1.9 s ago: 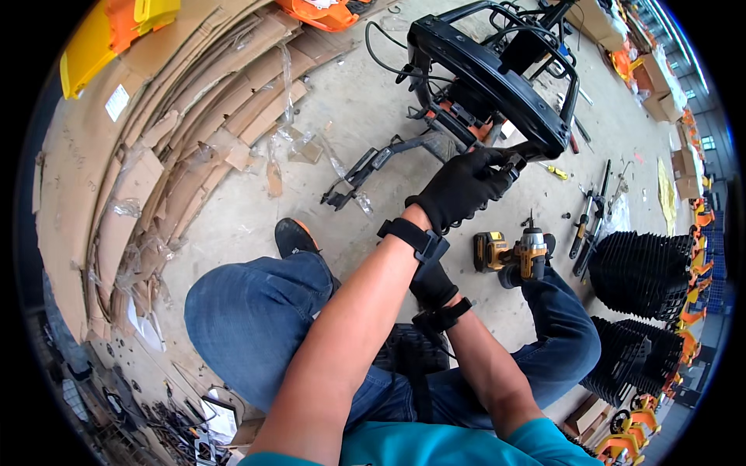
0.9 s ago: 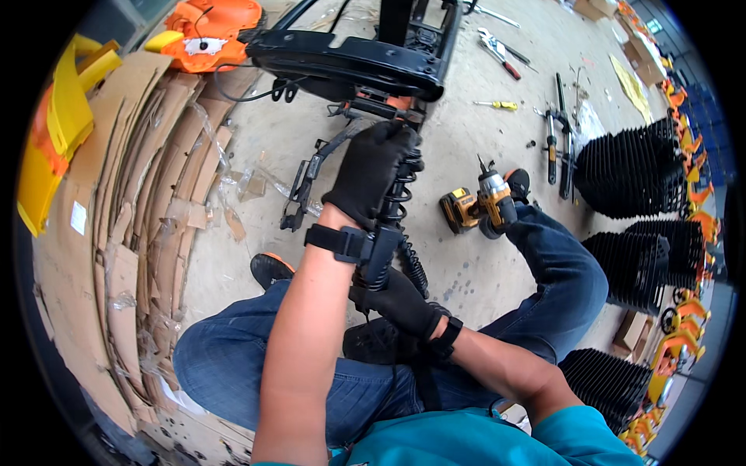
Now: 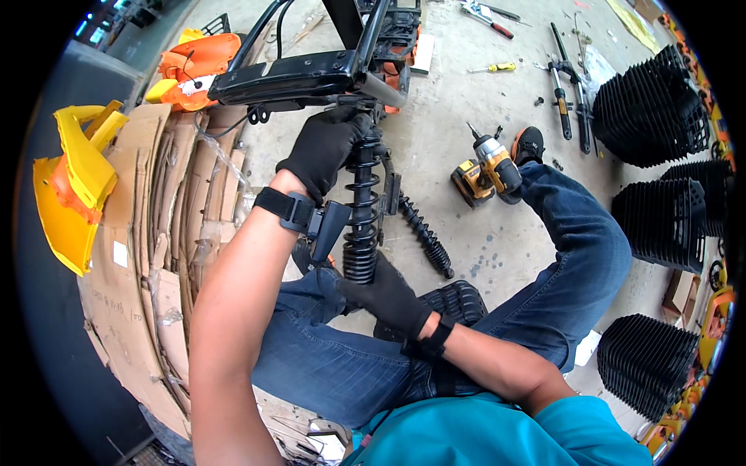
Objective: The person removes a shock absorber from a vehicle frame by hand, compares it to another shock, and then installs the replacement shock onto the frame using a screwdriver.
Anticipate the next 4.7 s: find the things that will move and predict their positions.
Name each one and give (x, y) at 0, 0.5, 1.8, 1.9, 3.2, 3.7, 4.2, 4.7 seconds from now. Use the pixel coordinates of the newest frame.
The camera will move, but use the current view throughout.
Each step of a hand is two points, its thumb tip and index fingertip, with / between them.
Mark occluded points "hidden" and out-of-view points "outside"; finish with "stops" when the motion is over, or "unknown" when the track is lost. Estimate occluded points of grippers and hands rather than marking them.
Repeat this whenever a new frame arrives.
black coil-spring shock absorber: (362, 198) (375, 191) (412, 233) (411, 232) (369, 180) (361, 183) stops
left hand: (371, 114)/(377, 114) (369, 123)/(377, 113) (416, 221)/(410, 209) (417, 221)/(408, 213) (348, 139)/(344, 130) (347, 135)/(342, 119) (351, 119)/(363, 115) (349, 118)/(362, 119)
right hand: (338, 285)/(349, 262) (359, 249)/(368, 223) (407, 267)/(406, 246) (402, 256)/(407, 228) (351, 181)/(355, 184) (348, 180)/(348, 183) (339, 179)/(342, 179) (337, 185)/(341, 174)

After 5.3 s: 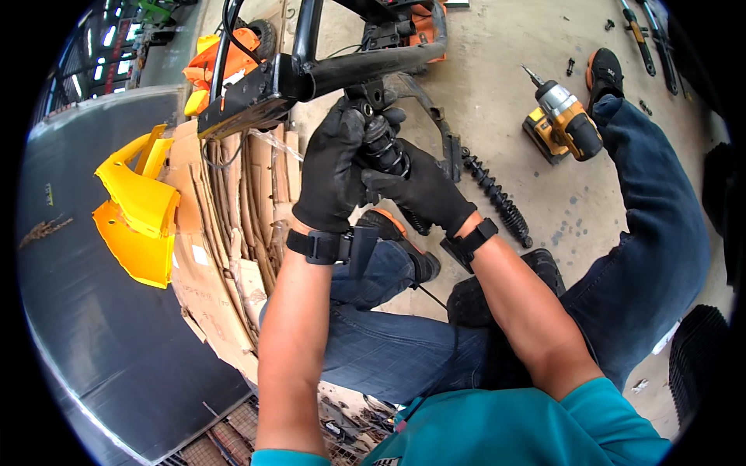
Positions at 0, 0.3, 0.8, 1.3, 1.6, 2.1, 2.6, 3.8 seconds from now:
black coil-spring shock absorber: (393, 165) (400, 213) (397, 214) (366, 208) (354, 183) (361, 187) (359, 189) hidden
black coil-spring shock absorber: (497, 197) (497, 197) (490, 185) (477, 182) (412, 188) (378, 198) (371, 195) (403, 149)
left hand: (349, 111)/(380, 94) (375, 172)/(381, 165) (392, 190)/(387, 178) (363, 159)/(353, 148) (351, 124)/(345, 112) (367, 125)/(365, 96) (372, 120)/(373, 94) (397, 116)/(383, 103)
right hand: (366, 177)/(372, 157) (383, 227)/(388, 213) (476, 189)/(494, 171) (467, 179)/(471, 161) (403, 173)/(415, 151) (377, 175)/(387, 154) (366, 171)/(381, 157) (410, 184)/(388, 171)

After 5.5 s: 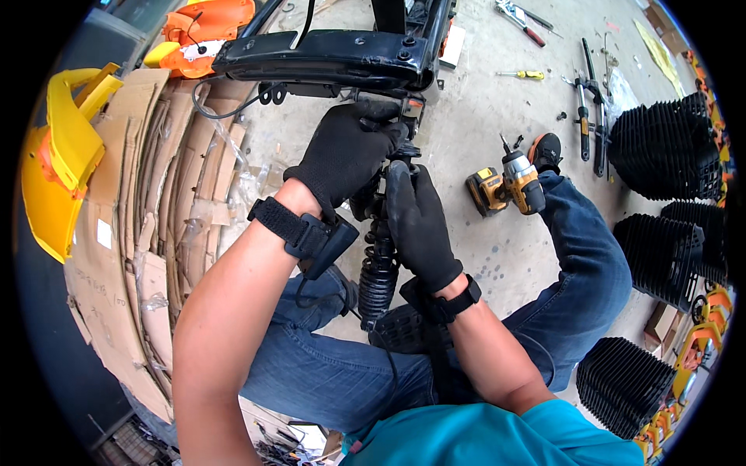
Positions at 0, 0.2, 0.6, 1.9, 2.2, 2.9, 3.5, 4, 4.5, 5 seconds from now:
black coil-spring shock absorber: (365, 196) (363, 197) (367, 200) (360, 186) (355, 186) (355, 186) (369, 173) (368, 165) (364, 164) (349, 180)
black coil-spring shock absorber: (386, 227) (384, 228) (391, 215) (375, 224) (374, 220) (389, 197) (393, 204) (392, 201) (391, 193) (392, 181)
left hand: (400, 131)/(403, 115) (401, 130)/(403, 116) (399, 138)/(400, 117) (400, 142)/(412, 111) (393, 144)/(408, 112) (402, 148)/(406, 115) (402, 125)/(400, 109) (398, 119)/(401, 106) (396, 120)/(397, 107) (391, 125)/(389, 113)
right hand: (386, 196)/(387, 179) (390, 185)/(393, 177) (396, 176)/(392, 178) (373, 172)/(378, 173) (369, 174)/(372, 171) (366, 188)/(385, 166) (388, 167)/(389, 162) (385, 163)/(389, 158) (381, 164)/(385, 154) (382, 162)/(389, 150)

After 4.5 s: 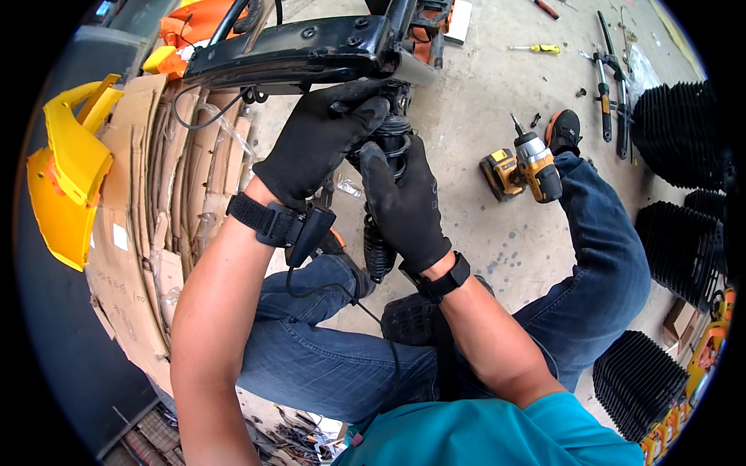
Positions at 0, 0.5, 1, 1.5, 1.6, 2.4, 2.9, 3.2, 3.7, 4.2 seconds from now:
black coil-spring shock absorber: (352, 157) (337, 176) (337, 173) (338, 174) (339, 174) (339, 175) (332, 179) (339, 190) (308, 212) (300, 239)
black coil-spring shock absorber: (384, 186) (385, 174) (388, 170) (387, 168) (388, 168) (388, 176) (384, 175) (388, 192) (380, 221) (358, 263)
left hand: (382, 107)/(386, 92) (378, 113)/(378, 99) (374, 118)/(375, 100) (372, 121)/(377, 104) (375, 118)/(377, 103) (379, 120)/(380, 102) (377, 122)/(379, 102) (357, 159)/(364, 131) (327, 182)/(335, 142) (331, 204)/(352, 161)
right hand: (370, 156)/(376, 144) (372, 154)/(381, 139) (363, 153)/(375, 145) (363, 158)/(371, 146) (363, 158)/(371, 144) (377, 157)/(367, 142) (360, 159)/(371, 145) (368, 168)/(371, 158) (361, 207)/(355, 194) (344, 263)/(332, 249)

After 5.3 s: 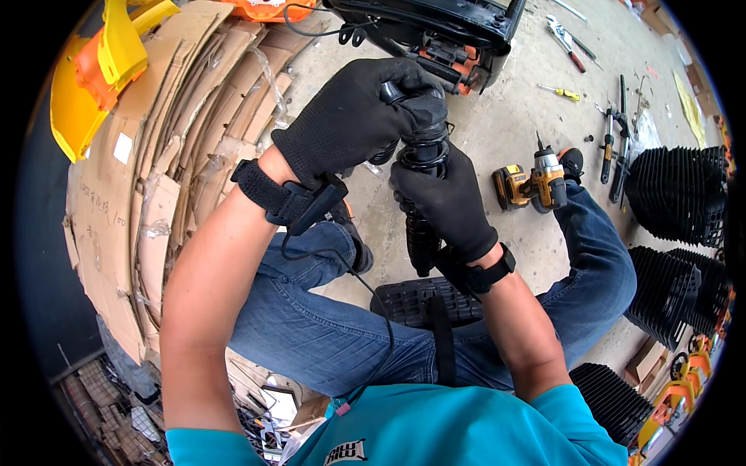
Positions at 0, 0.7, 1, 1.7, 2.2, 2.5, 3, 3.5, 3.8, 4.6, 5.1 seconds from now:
black coil-spring shock absorber: (385, 142) (381, 129) (374, 139) (354, 127) (369, 145) (400, 160) (410, 152) (384, 162) (369, 168) hidden hidden
black coil-spring shock absorber: (424, 175) (429, 156) (419, 161) (399, 171) (428, 159) (440, 158) (440, 153) (450, 153) (410, 156) (340, 113) (345, 113)
left hand: (425, 120)/(435, 97) (421, 102)/(417, 93) (410, 97)/(410, 86) (374, 68)/(388, 66) (417, 105)/(415, 92) (452, 124)/(451, 111) (461, 105)/(445, 104) (471, 113)/(461, 101) (420, 114)/(405, 107) (345, 66)/(335, 63) (352, 67)/(351, 56)
right hand: (396, 173)/(400, 160) (389, 152)/(425, 148) (390, 171)/(408, 139) (388, 210)/(378, 179) (399, 169)/(415, 151) (413, 160)/(430, 150) (412, 151)/(429, 143) (421, 159)/(427, 152) (384, 170)/(392, 159) (317, 121)/(325, 119) (327, 139)/(319, 130)

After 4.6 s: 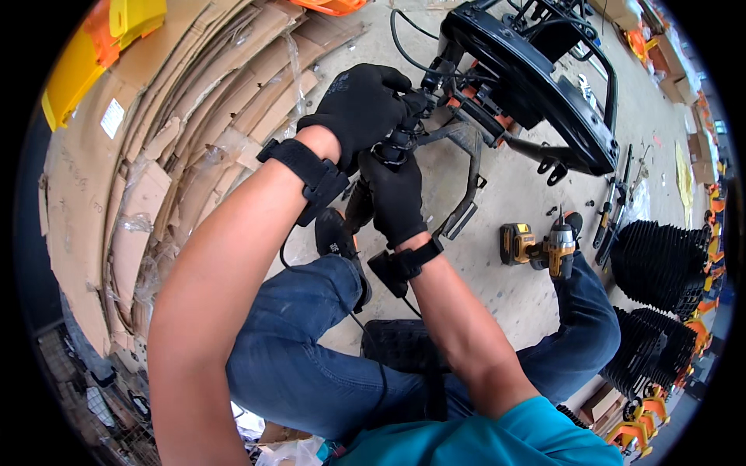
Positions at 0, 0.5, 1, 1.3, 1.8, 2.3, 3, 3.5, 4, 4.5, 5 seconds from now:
black coil-spring shock absorber: hidden hidden hidden hidden (375, 144) (373, 120) (392, 110) (386, 130) (393, 183) (437, 244) (489, 319)
black coil-spring shock absorber: (392, 151) (400, 156) (418, 150) (420, 146) (408, 145) (390, 139) (405, 134) (402, 144) (429, 236) (454, 287) (480, 343)
left hand: (416, 103)/(398, 90) (426, 107)/(422, 90) (425, 106)/(425, 88) (428, 100)/(428, 82) (421, 104)/(425, 77) (410, 95)/(420, 71) (422, 79)/(425, 61) (412, 98)/(416, 86) (424, 180)/(433, 158) (478, 227)/(481, 202) (540, 303)/(527, 264)
right hand: (362, 153)/(368, 150) (366, 175)/(360, 162) (381, 171)/(386, 151) (386, 155)/(393, 142) (371, 158)/(374, 150) (351, 154)/(357, 149) (373, 157)/(378, 150) (373, 164)/(379, 154) (418, 291)/(380, 242) (441, 340)/(392, 287) (456, 381)/(405, 336)

